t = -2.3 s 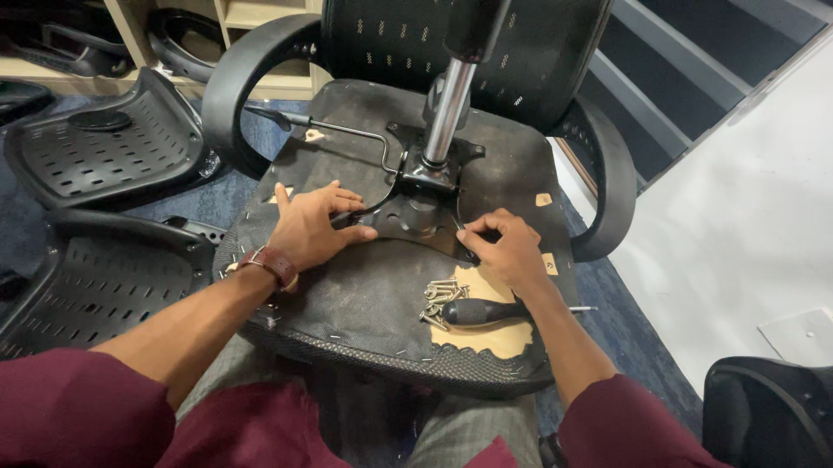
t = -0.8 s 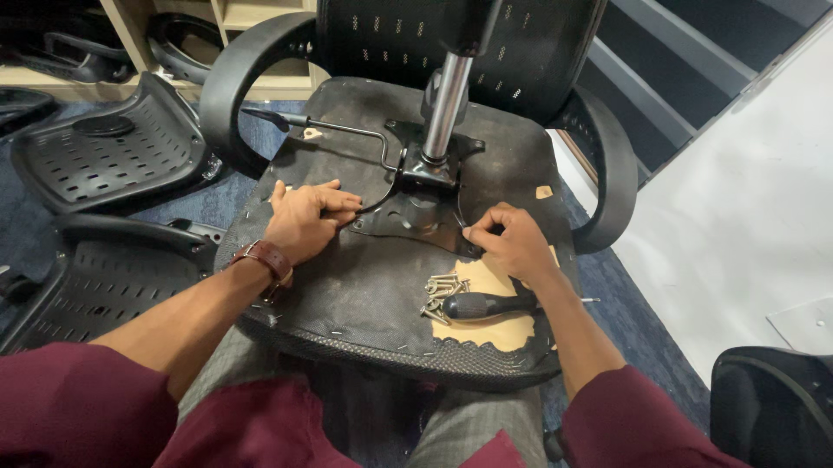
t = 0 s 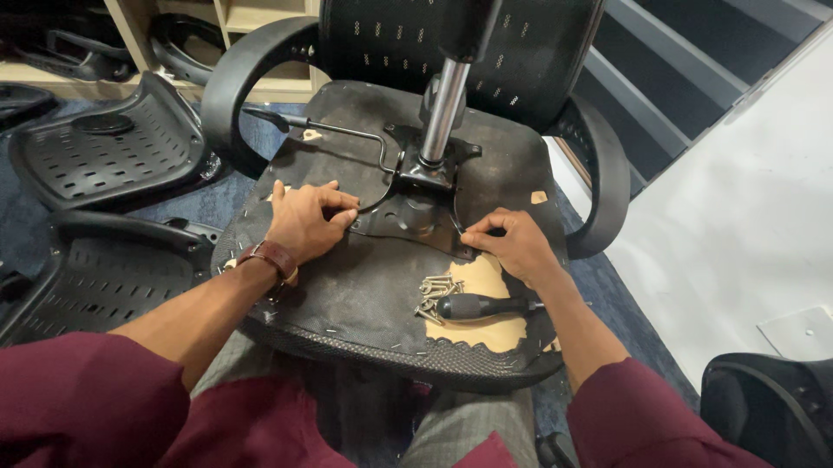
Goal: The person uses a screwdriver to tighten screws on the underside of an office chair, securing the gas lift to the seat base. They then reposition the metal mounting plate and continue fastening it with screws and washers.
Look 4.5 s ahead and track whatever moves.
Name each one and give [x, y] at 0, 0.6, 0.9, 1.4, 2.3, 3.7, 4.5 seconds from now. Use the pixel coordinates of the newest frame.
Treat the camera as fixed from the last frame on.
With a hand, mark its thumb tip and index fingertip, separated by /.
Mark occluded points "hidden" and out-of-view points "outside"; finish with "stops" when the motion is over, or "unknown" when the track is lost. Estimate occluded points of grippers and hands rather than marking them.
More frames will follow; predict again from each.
small silver washer: hidden hidden hidden [421, 245] [399, 222] [376, 232] [363, 227]
left hand: [351, 215]/[356, 210] [374, 226]/[374, 211] [418, 296]/[437, 274] [414, 249]/[414, 249] [395, 214]/[402, 220] [377, 239]/[379, 225] [351, 226]/[352, 203]
right hand: [465, 240]/[470, 239] [464, 244]/[466, 233] [454, 250]/[451, 239] [425, 254]/[419, 238] [405, 228]/[404, 225] [407, 232]/[411, 236] [369, 228]/[368, 230]

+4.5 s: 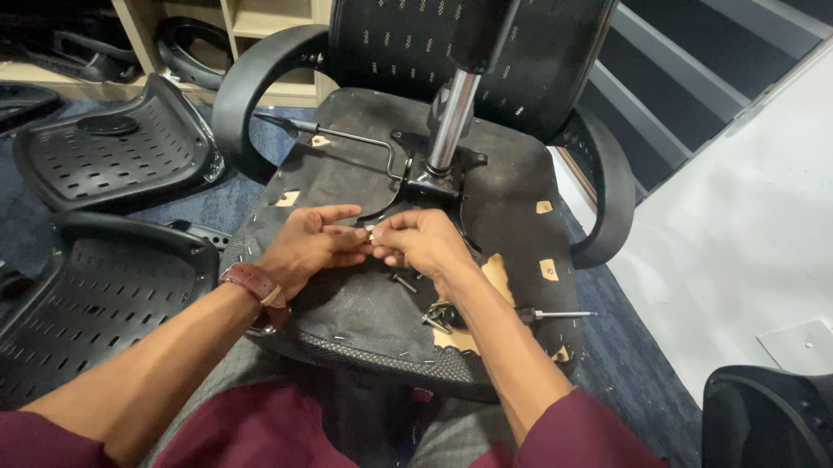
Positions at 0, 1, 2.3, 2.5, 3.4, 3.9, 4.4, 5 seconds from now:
silver screw: [405, 282] [405, 282] [405, 282] [405, 282] [405, 282] [405, 282] [405, 282] [381, 245]
left hand: [359, 231]/[359, 209] [368, 227]/[380, 216] [359, 246]/[354, 220] [357, 247]/[353, 221] [361, 240]/[354, 221] [360, 239]/[355, 220] [354, 239]/[347, 220] [353, 236]/[354, 222]
right hand: [377, 233]/[375, 236] [385, 235]/[395, 216] [381, 245]/[370, 232] [381, 245]/[373, 227] [387, 244]/[378, 230] [388, 243]/[378, 230] [425, 247]/[418, 234] [387, 252]/[381, 239]

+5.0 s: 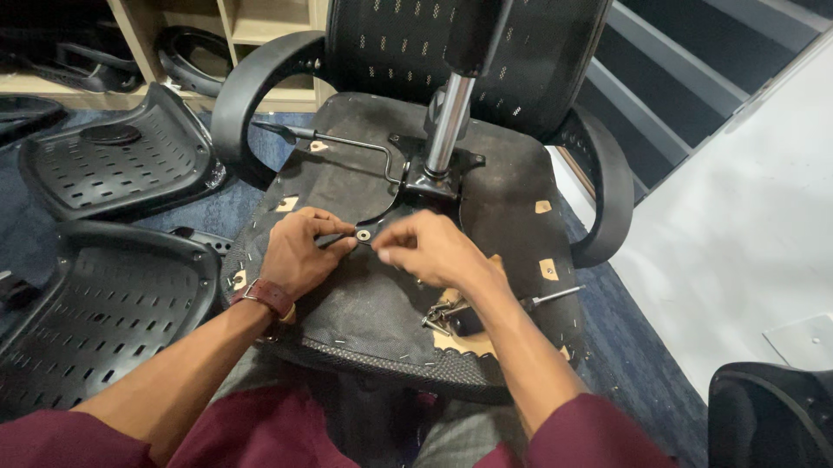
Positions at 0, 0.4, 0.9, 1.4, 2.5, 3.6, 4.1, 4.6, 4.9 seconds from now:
black-handled screwdriver: [515, 307] [515, 307] [515, 307] [515, 307] [514, 323] [432, 123] [419, 130] [393, 128] [394, 131]
silver screw: [380, 251] [365, 229] [363, 228] [362, 225] [369, 225] [364, 223] [365, 225] stops
left hand: [351, 243]/[352, 229] [353, 239]/[352, 230] [357, 240]/[354, 227] [364, 235]/[356, 228] stops
right hand: [386, 258]/[379, 245] [370, 225]/[372, 214] [370, 225]/[369, 216] [367, 228]/[366, 214] [501, 344]/[467, 303] [416, 120]/[445, 70] [398, 116]/[433, 61] [374, 118]/[383, 45] [374, 99]/[383, 35]

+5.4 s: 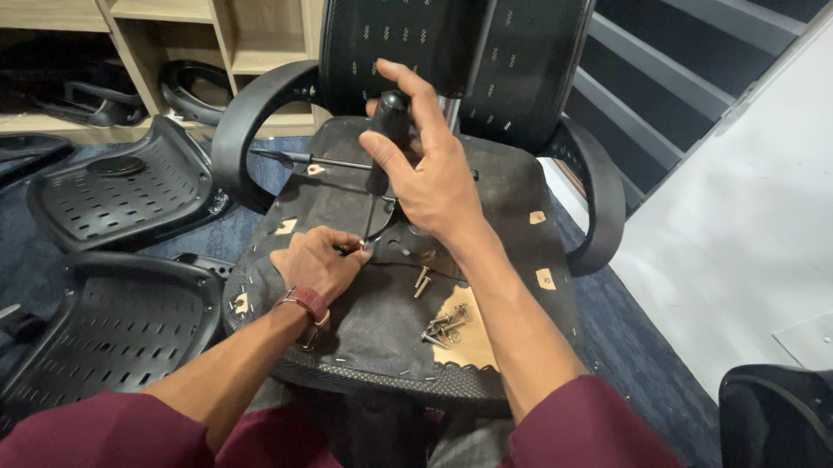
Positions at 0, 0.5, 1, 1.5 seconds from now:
black-handled screwdriver: [381, 162] [375, 163] [365, 158] [357, 163]
right hand: [367, 142]/[387, 73] [362, 158]/[370, 86] [335, 126]/[341, 59] [343, 124]/[325, 57]

